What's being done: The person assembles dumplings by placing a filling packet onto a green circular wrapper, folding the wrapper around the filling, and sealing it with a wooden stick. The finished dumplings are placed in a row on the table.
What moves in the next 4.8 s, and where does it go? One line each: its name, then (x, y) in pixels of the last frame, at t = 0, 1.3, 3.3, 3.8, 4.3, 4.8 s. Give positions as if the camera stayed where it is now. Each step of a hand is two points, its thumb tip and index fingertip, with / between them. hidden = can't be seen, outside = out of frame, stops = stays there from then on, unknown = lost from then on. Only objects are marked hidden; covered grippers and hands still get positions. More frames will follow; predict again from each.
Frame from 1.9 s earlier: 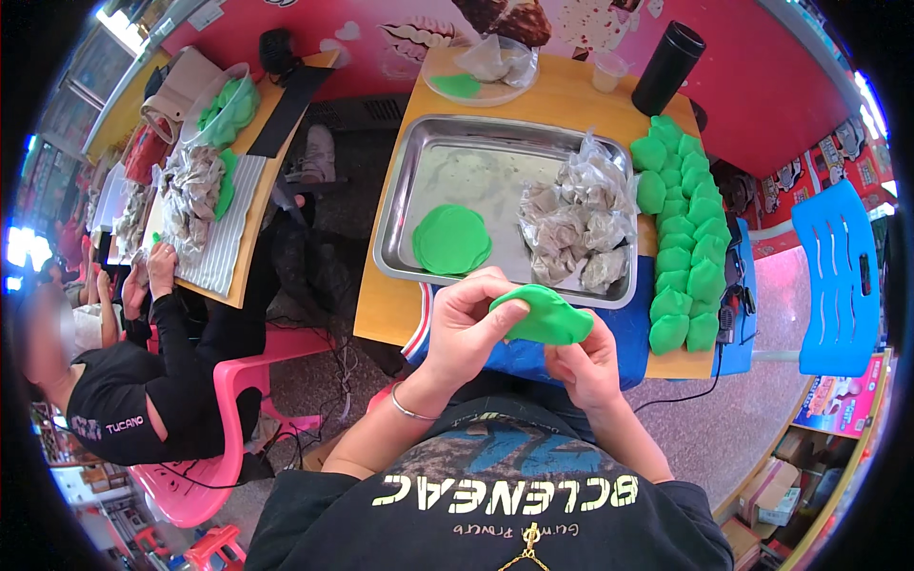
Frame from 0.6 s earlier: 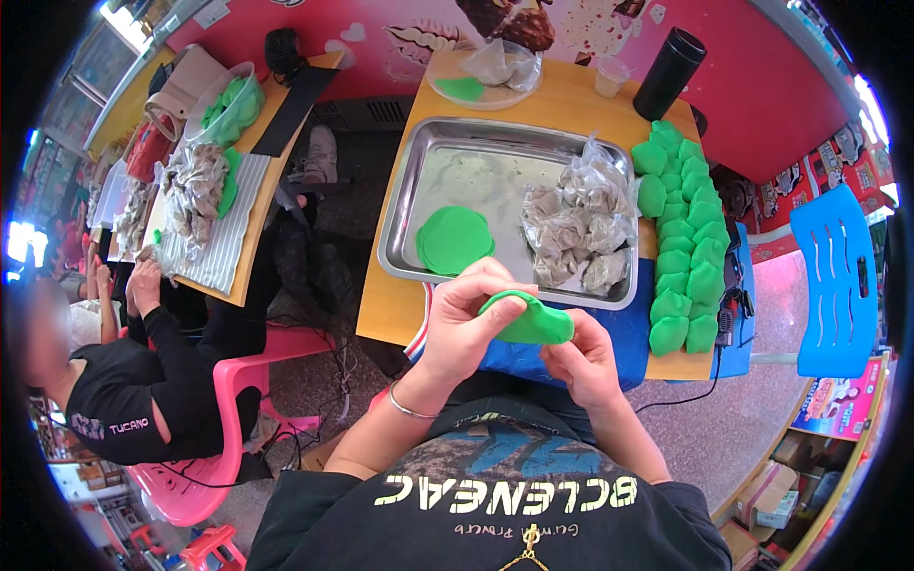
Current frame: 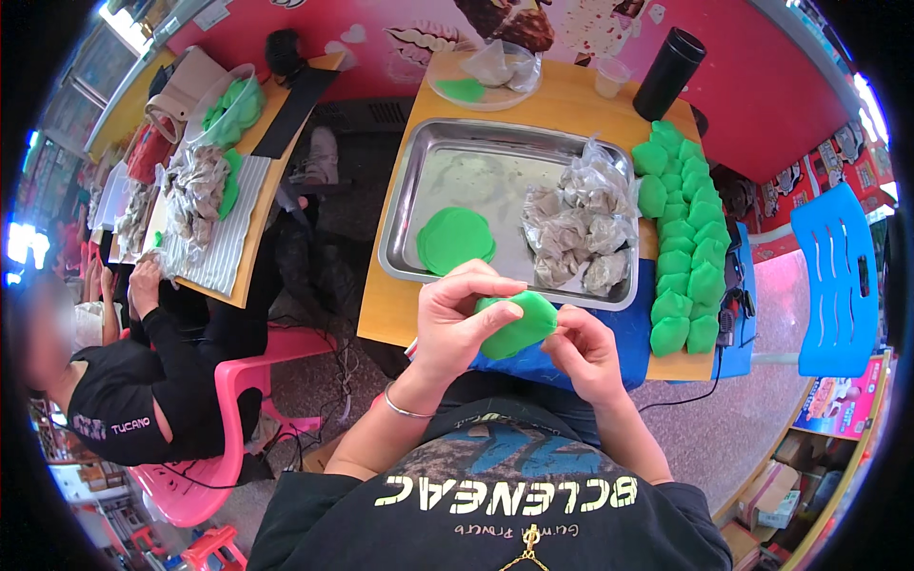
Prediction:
green dumpling wrapper: (517, 324) (530, 318) (527, 315) (521, 306) (546, 307) (525, 344)
plastic-wrapped filling packet: (606, 273) (606, 273) (606, 273) (609, 268) (596, 287) (574, 274)
left hand: (522, 310)/(521, 287) (526, 303)/(529, 287) (510, 287)/(514, 288) (503, 279)/(509, 277) (585, 302)/(580, 281) (549, 299)/(546, 279)
right hand: (549, 341)/(543, 319) (551, 328)/(550, 300) (529, 314)/(540, 300) (632, 241)/(637, 227) (601, 257)/(599, 243) (587, 282)/(586, 262)

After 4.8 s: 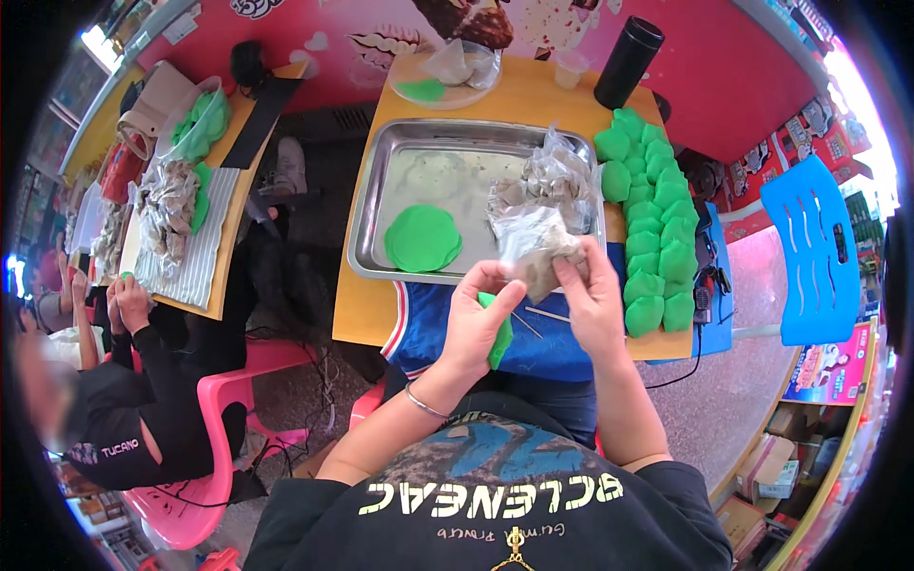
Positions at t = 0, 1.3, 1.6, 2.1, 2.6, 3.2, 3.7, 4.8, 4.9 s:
green dumpling wrapper: (497, 331) (486, 341) (491, 302) (487, 285) (499, 290) (498, 301) stops
plastic-wrapped filling packet: (540, 257) (539, 300) (546, 272) (561, 272) (545, 272) (537, 287) (543, 290) (531, 294) (532, 293)
left hand: (517, 284)/(513, 266) (530, 304)/(521, 286) (492, 260)/(501, 242) (483, 259)/(486, 256) (494, 267)/(495, 264) (506, 275)/(504, 282) (506, 276)/(504, 286) (512, 294)/(515, 287) (514, 296)/(516, 291)
right hand: (554, 265)/(552, 246) (538, 318)/(552, 285) (540, 296)/(542, 274) (548, 292)/(549, 269) (530, 290)/(530, 266) (522, 308)/(524, 290) stops

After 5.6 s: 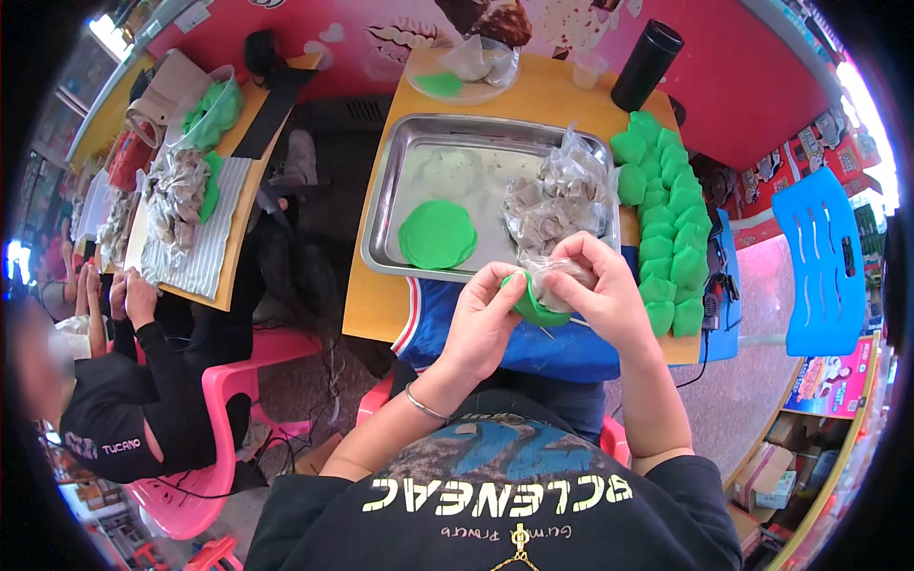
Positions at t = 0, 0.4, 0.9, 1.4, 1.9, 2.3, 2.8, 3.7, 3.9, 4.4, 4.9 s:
green dumpling wrapper: (536, 303) (532, 309) (527, 317) (520, 295) (520, 283) (516, 300) (515, 306) (518, 317) (502, 302) (503, 290) (504, 290)
plastic-wrapped filling packet: (554, 283) (554, 293) (553, 304) (563, 290) (563, 290) (558, 307) (552, 306) (537, 315) (528, 303) hidden hidden
left hand: (516, 275)/(521, 276) (517, 281)/(521, 284) (536, 297)/(539, 295) (515, 279)/(523, 267) (538, 302)/(535, 270) (518, 308)/(540, 295) (519, 300)/(521, 294) (511, 289)/(511, 296) (510, 285)/(512, 290) (502, 277)/(512, 265) (491, 276)/(503, 266)
right hand: (552, 277)/(552, 260) (554, 294)/(559, 285) (547, 306)/(554, 287) (555, 295)/(559, 274) (547, 287)/(568, 269) (549, 315)/(550, 280) (554, 310)/(561, 289) (550, 323)/(549, 312) (531, 310)/(530, 296) (526, 310)/(520, 287) (524, 313)/(526, 289)

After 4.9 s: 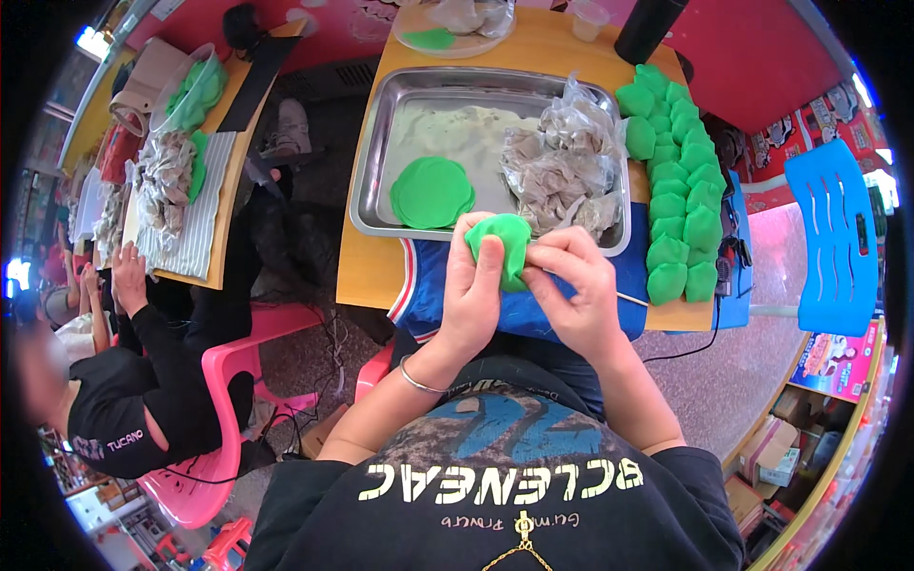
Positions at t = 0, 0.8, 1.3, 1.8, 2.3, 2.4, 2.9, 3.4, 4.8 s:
green dumpling wrapper: (503, 250) (499, 250) (499, 256) (504, 263) (503, 266) (500, 265) (502, 265) (521, 266) (648, 181)
left hand: (487, 234)/(501, 223) (504, 256)/(512, 218) (508, 257)/(506, 216) (504, 253)/(507, 239) (478, 240)/(503, 244) (474, 243)/(497, 240) (491, 249)/(505, 245) (501, 249)/(516, 238) (434, 182)/(422, 149)
right hand: (525, 275)/(527, 248) (523, 286)/(542, 264) (521, 289)/(520, 252) (516, 295)/(532, 272) (521, 291)/(547, 278) (523, 290)/(544, 273) (529, 285)/(550, 274) (534, 257)/(546, 247) (653, 175)/(666, 178)

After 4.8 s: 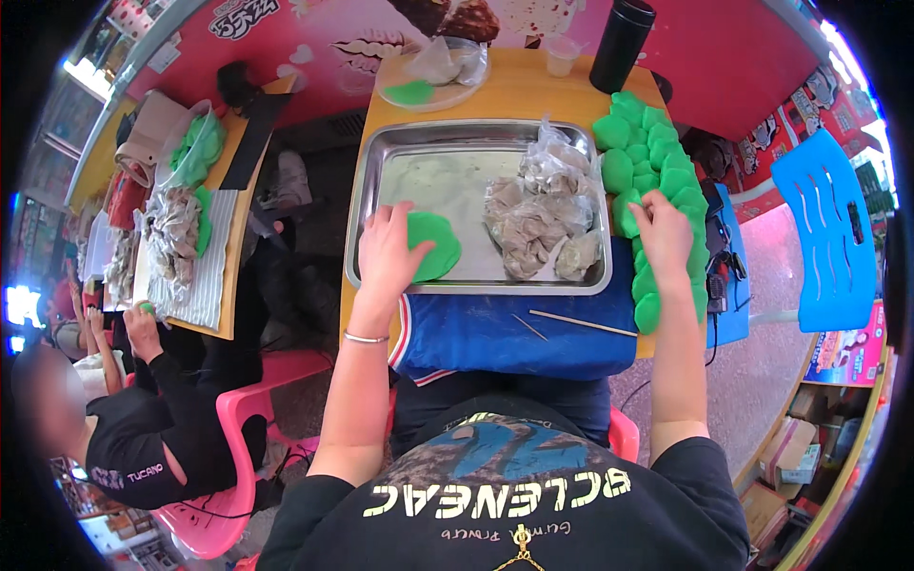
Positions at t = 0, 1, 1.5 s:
green dumpling wrapper: (426, 246) (468, 254) (504, 277)
left hand: (422, 237)/(409, 207) (445, 232)/(460, 233) (447, 259)/(468, 216)
right hand: (633, 208)/(647, 208) (492, 281)/(507, 224) (522, 275)/(500, 253)

